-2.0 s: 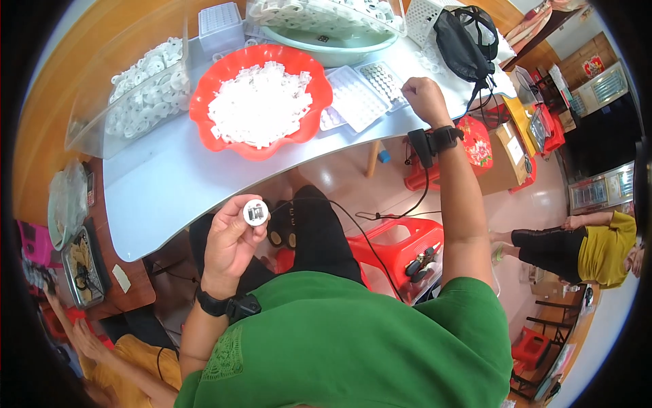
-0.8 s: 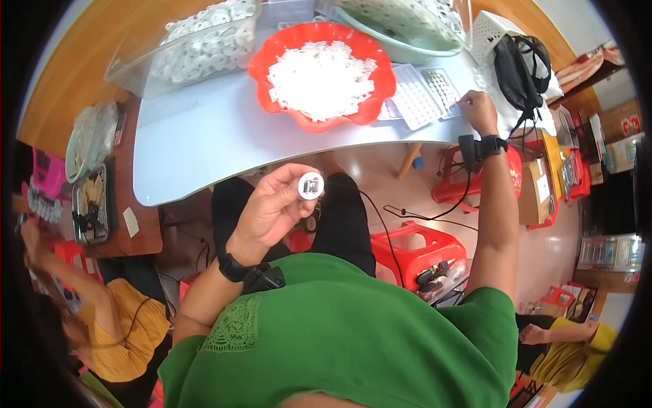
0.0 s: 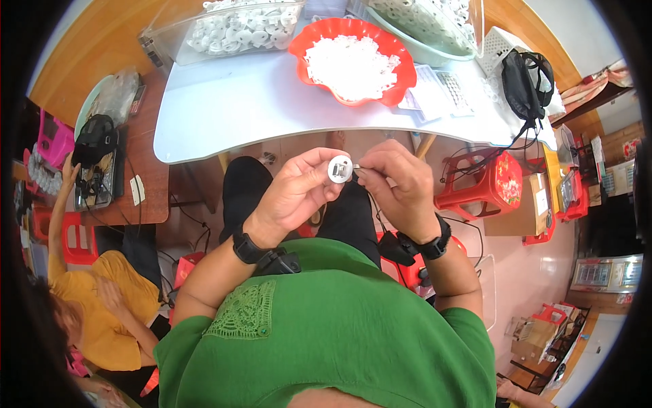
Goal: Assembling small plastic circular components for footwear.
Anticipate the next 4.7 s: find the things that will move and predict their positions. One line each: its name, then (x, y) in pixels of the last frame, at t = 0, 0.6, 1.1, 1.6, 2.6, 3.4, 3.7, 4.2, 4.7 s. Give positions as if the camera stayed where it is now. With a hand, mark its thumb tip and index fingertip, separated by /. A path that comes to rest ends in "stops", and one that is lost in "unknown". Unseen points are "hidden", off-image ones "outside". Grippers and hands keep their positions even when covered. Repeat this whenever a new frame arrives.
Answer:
white round plastic housing: (340, 169) (341, 184) (341, 189) (340, 186) (345, 175) (322, 164) (307, 144) (304, 139) (325, 151)
small silver button battery: (357, 166) (343, 184) (343, 191) hidden hidden hidden hidden hidden hidden
left hand: (326, 166)/(343, 156) (328, 180)/(347, 172) (331, 185)/(347, 178) (333, 180)/(345, 173) (337, 169)/(348, 166) (311, 162)/(324, 153) (297, 142)/(314, 129) (290, 137)/(312, 129) (316, 148)/(328, 140)
right hand: (366, 168)/(369, 163) (355, 195)/(359, 191) (354, 186)/(362, 187) (353, 188)/(358, 184) (348, 174)/(351, 162) (342, 166)/(340, 154) (384, 133)/(390, 127) (387, 118)/(392, 114) (330, 163)/(329, 150)

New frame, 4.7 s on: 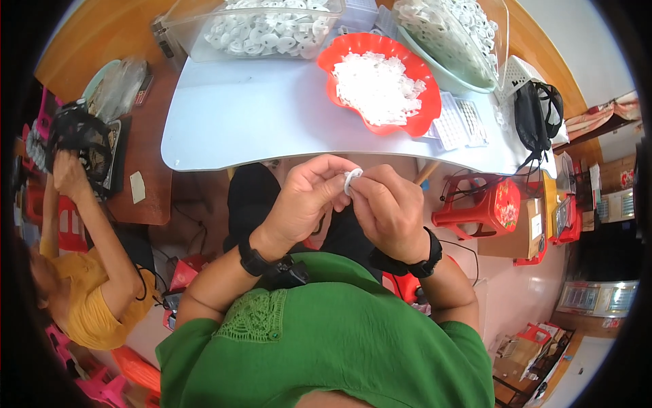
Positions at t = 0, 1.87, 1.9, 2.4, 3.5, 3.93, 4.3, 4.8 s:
white round plastic housing: (351, 181) (375, 202) (374, 201) (362, 198) (364, 215) (359, 205) (350, 194) (306, 143)
left hand: (342, 176)/(354, 168) (373, 203)/(379, 195) (373, 203)/(379, 195) (373, 204)/(379, 196) (361, 217)/(349, 175) (350, 199)/(355, 173) (338, 186)/(348, 170) (291, 144)/(310, 136)
right hand: (356, 193)/(358, 182) (382, 207)/(380, 207) (382, 207)/(381, 207) (381, 205)/(381, 205) (369, 222)/(372, 220) (380, 209)/(392, 193) (347, 210)/(357, 180) (381, 124)/(387, 110)

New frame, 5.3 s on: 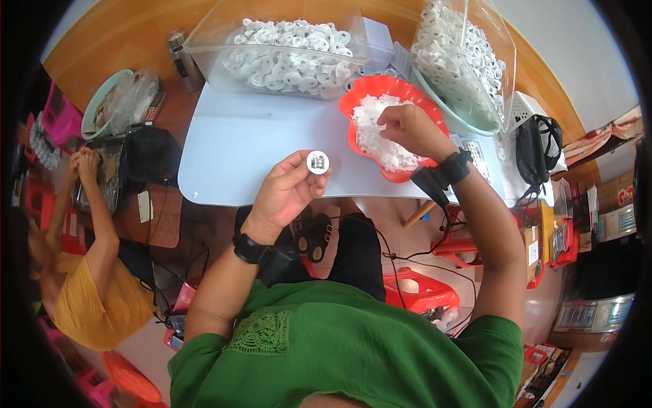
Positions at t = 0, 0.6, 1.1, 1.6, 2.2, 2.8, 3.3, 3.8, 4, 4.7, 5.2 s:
white round plastic housing: (318, 162) (321, 165) (355, 223) (366, 263) (373, 274) (370, 278) (367, 272) (385, 264) (376, 259) (383, 258) (393, 247)
small translucent plastic cover: hidden (390, 128) (369, 227) (370, 267) (375, 276) (372, 277) (369, 272) hidden hidden hidden hidden
left hand: (305, 163)/(318, 156) (306, 164)/(320, 158) (342, 220)/(358, 212) (356, 258)/(373, 248) (364, 272)/(376, 258) (365, 275)/(375, 269) (361, 270)/(372, 258) (380, 270)/(392, 260) (383, 272)/(388, 254) (376, 262)/(375, 258) (383, 255)/(385, 247)
right hand: (387, 134)/(385, 127) (394, 128)/(393, 131) (381, 224)/(375, 223) (383, 270)/(376, 265) (385, 273)/(394, 273) (377, 277)/(392, 274) (377, 272)/(388, 272) (390, 262)/(399, 255) (385, 256)/(391, 254) (384, 258)/(390, 261) (393, 250)/(398, 250)

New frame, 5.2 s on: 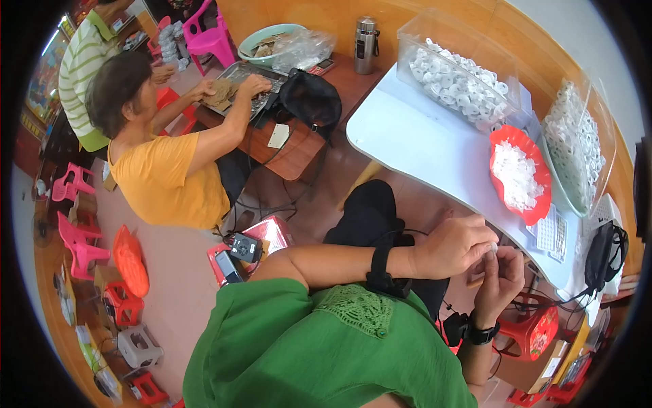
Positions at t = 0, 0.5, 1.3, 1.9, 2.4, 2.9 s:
white round plastic housing: (493, 248) (479, 237) hidden hidden hidden hidden
white round plastic housing: hidden hidden hidden (574, 146) (595, 161) (505, 229)
left hand: (486, 248)/(491, 242) (475, 233)/(486, 222) (420, 145)/(422, 143) (421, 151)/(422, 149) (421, 150)/(423, 147) (488, 220)/(506, 203)
right hand: (490, 253)/(494, 255) (486, 243)/(493, 234) (580, 83)/(574, 73) (574, 153)/(576, 149) (598, 161)/(596, 162) (519, 230)/(505, 230)

